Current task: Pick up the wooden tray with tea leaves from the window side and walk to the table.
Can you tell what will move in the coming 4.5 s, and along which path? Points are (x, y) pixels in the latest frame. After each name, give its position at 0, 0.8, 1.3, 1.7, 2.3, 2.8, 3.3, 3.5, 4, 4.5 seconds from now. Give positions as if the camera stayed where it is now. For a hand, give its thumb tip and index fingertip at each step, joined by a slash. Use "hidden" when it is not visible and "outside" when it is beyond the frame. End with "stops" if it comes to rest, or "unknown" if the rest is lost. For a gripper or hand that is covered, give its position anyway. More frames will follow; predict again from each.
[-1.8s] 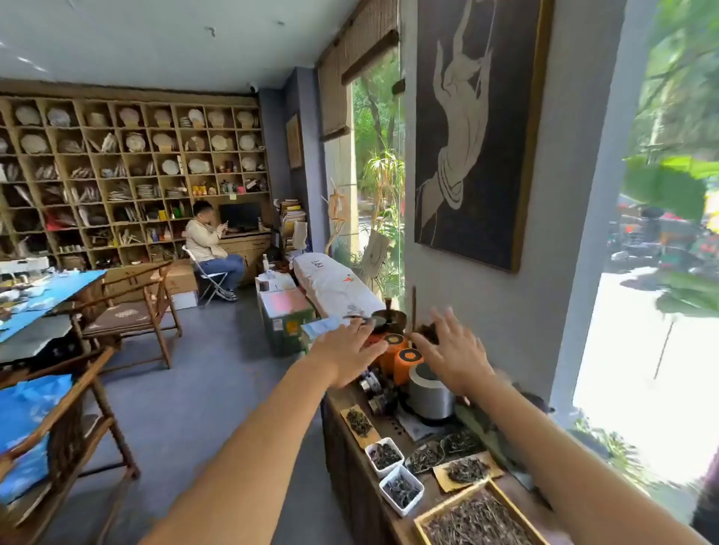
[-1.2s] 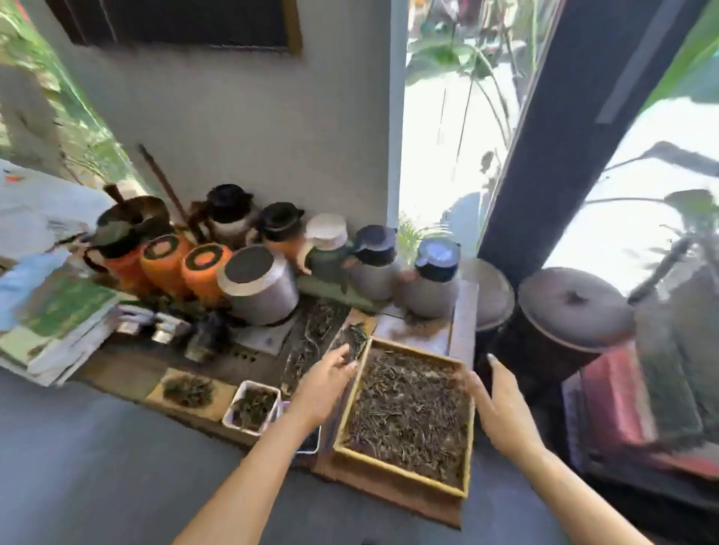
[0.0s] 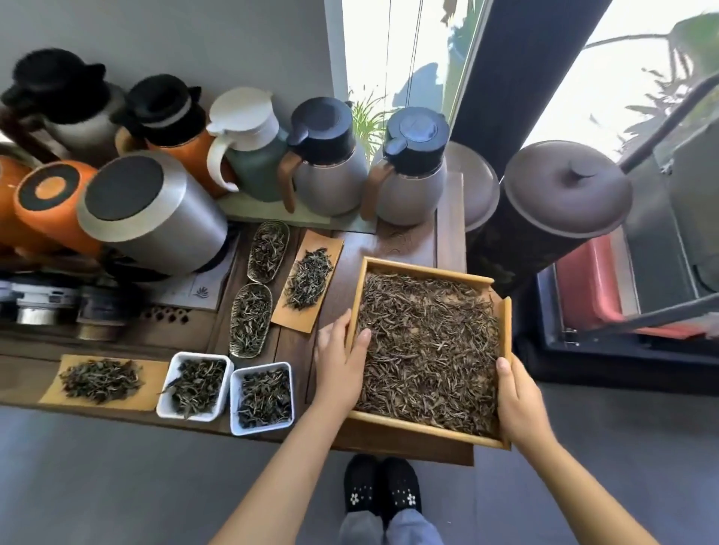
square wooden tray with notched corner: (428, 352) outside hidden hidden hidden hidden hidden hidden hidden hidden
pile of loose brown tea leaves: (428, 351) outside hidden hidden hidden hidden hidden hidden hidden hidden
left hand: (362, 330)/(351, 309) outside unknown
right hand: (501, 360)/(486, 360) outside/(177, 84) unknown

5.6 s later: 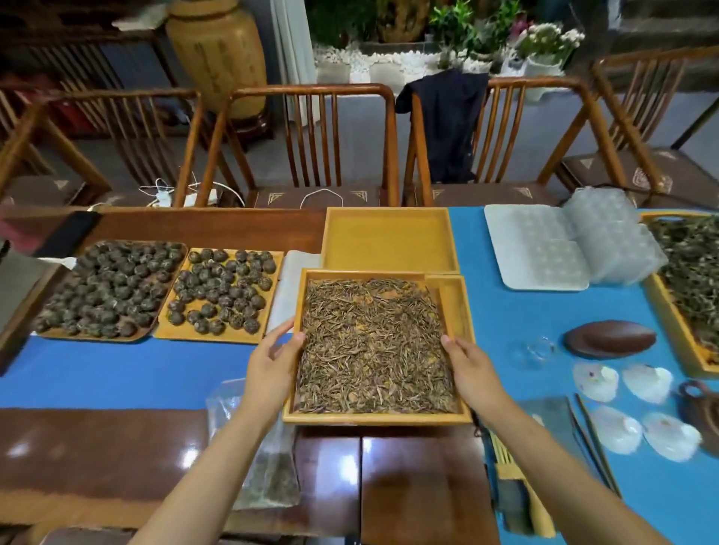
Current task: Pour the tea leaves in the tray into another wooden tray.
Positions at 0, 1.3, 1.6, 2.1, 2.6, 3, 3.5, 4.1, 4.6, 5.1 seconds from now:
square wooden tray with notched corner: (375, 347) (361, 346) (358, 348) (353, 350) (350, 352) (349, 347) (344, 341) (351, 346) (347, 344) (350, 338)
pile of loose brown tea leaves: (374, 347) (363, 338) (361, 340) (359, 336) (349, 331) (361, 325) (357, 315) (360, 317) (353, 311) (360, 302)
left hand: (300, 333)/(299, 320) (298, 317)/(292, 303) (292, 318)/(286, 305) (290, 321)/(283, 307) (288, 322)/(282, 308) (288, 319)/(282, 305) (283, 314)/(280, 300) (292, 315)/(288, 300) (286, 314)/(284, 300) (291, 306)/(289, 292)
right hand: (441, 337)/(430, 344) (421, 334)/(422, 351) (417, 336)/(412, 347) (416, 332)/(422, 339) (369, 334)/(363, 314) (396, 303)/(387, 294) (403, 383)/(395, 315) (398, 324)/(398, 302) (389, 306)/(397, 286) (381, 308)/(386, 289)

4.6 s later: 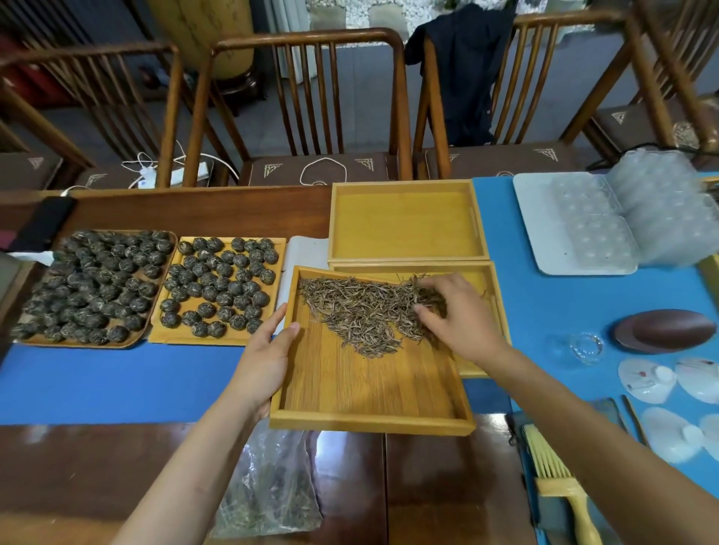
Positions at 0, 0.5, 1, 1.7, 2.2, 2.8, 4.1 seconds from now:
square wooden tray with notched corner: (366, 351) (369, 345) (365, 344) (355, 342) (355, 345) (356, 349) (346, 348)
pile of loose brown tea leaves: (371, 311) (378, 297) (384, 295) (434, 295) (417, 297) (406, 292) (421, 291)
left hand: (293, 320)/(289, 301) (298, 311)/(294, 292) (294, 311)/(289, 291) (283, 315)/(279, 294) (282, 313)/(279, 294) (282, 316)/(280, 294) (273, 319)/(271, 296)
right hand: (414, 305)/(421, 279) (403, 305)/(407, 281) (426, 293)/(436, 276) (389, 306)/(382, 291) (431, 288)/(430, 274) (415, 302)/(410, 282) (415, 278)/(429, 267)

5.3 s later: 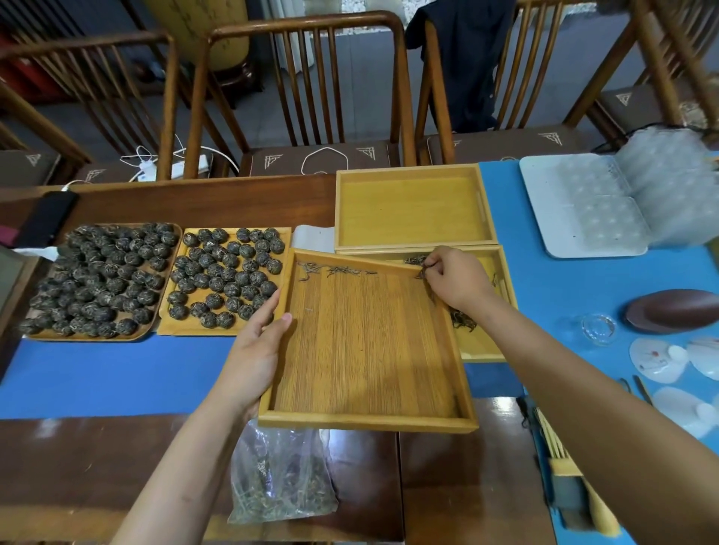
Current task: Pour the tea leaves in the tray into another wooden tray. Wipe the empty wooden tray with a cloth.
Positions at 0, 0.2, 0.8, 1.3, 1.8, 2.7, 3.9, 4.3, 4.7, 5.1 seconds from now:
square wooden tray with notched corner: (364, 340) (361, 338) (360, 341) (349, 339) (375, 326) (393, 346) (397, 340) (433, 353) (437, 359) (431, 368)
wooden hand brush: (564, 466) (564, 466) (564, 466) (564, 466) (564, 466) (591, 460) outside outside stops
blue-grey cloth: (568, 496) (568, 496) (568, 496) (568, 496) (568, 496) (568, 496) (568, 496) (619, 468) (605, 467) (588, 469)
left hand: (285, 312)/(283, 286) (285, 309)/(280, 285) (287, 314)/(282, 288) (271, 313)/(270, 290) (298, 300)/(290, 286) (315, 317)/(316, 297) (322, 319)/(312, 299) (355, 321)/(368, 310) (352, 331)/(353, 310) (350, 337)/(351, 312)
right hand: (435, 266)/(426, 265) (412, 274)/(421, 270) (423, 277)/(423, 282) (458, 269)/(451, 269) (618, 429)/(622, 424) (546, 458)/(605, 453) outside (588, 463)/(600, 409) (559, 452)/(588, 390) (589, 450)/(578, 418)

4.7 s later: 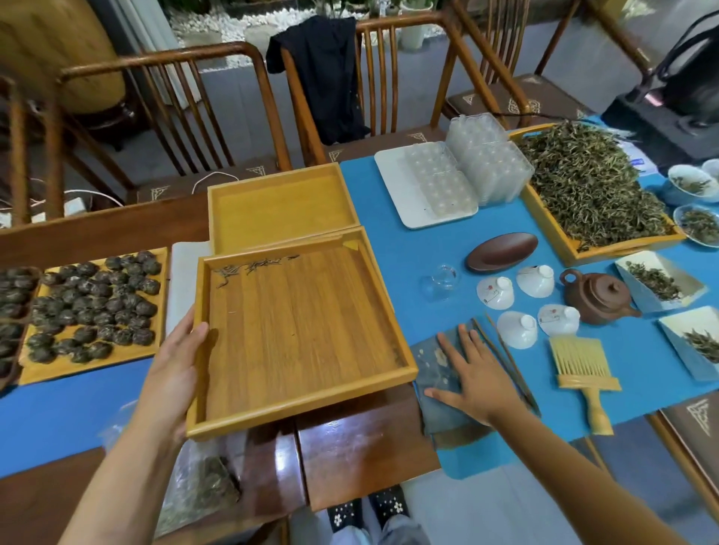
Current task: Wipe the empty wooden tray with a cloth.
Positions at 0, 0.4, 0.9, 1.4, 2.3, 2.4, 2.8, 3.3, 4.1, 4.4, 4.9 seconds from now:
square wooden tray with notched corner: (295, 329) (291, 338) (291, 330) (283, 331) (267, 333) (264, 333) (279, 331) (256, 330) (259, 327) (264, 332) (252, 328)
blue-grey cloth: (452, 384) (440, 391) (359, 299) (244, 306) (300, 288) (308, 288) (222, 314) (305, 288) (361, 342) (338, 287) (355, 345)
left hand: (201, 319)/(205, 302) (201, 325)/(205, 305) (199, 307)/(201, 285) (199, 306)/(195, 283) (178, 316)/(171, 293) (174, 314)/(167, 291) (190, 313)/(183, 292) (169, 314)/(161, 294) (170, 308)/(161, 286) (177, 309)/(169, 288) (163, 313)/(157, 294)
right hand: (425, 387)/(442, 330) (447, 377)/(436, 355) (368, 274)/(353, 253) (235, 272)/(222, 260) (316, 276)/(301, 265) (319, 265)/(311, 259) (227, 289)/(222, 275) (313, 264)/(307, 259) (349, 319)/(335, 343) (335, 274)/(334, 277) (335, 330)/(317, 356)

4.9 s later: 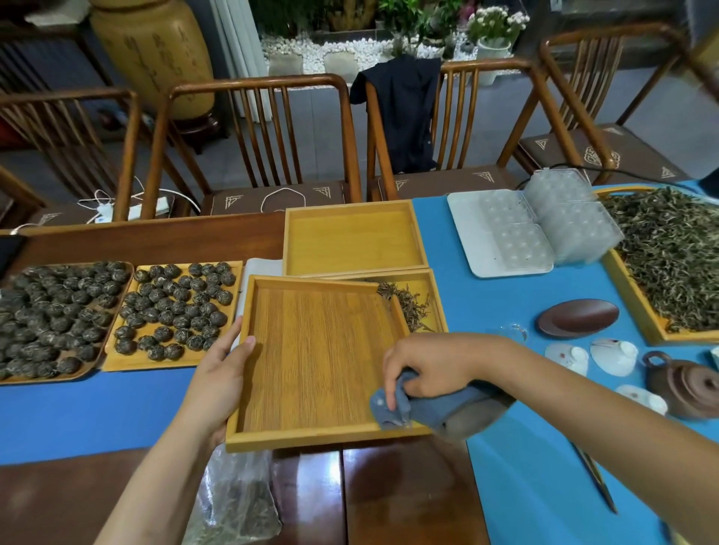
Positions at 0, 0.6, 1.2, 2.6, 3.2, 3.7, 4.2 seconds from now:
square wooden tray with notched corner: (325, 361) (337, 375) (318, 357) (322, 361) (333, 372) (308, 344) (306, 353)
blue-grey cloth: (436, 407) (415, 331) (437, 418) (438, 424) (436, 351) (437, 381) (416, 414)
left hand: (250, 334)/(244, 313) (262, 344)/(257, 323) (244, 330)/(240, 307) (250, 330)/(245, 306) (260, 332)/(262, 309) (234, 301)/(236, 281) (238, 309)/(237, 288)
right hand: (412, 383)/(391, 407) (401, 307)/(397, 312) (419, 390)/(405, 417) (418, 397)/(402, 428) (411, 327)/(401, 339) (399, 373)/(392, 349) (393, 412)/(374, 413)

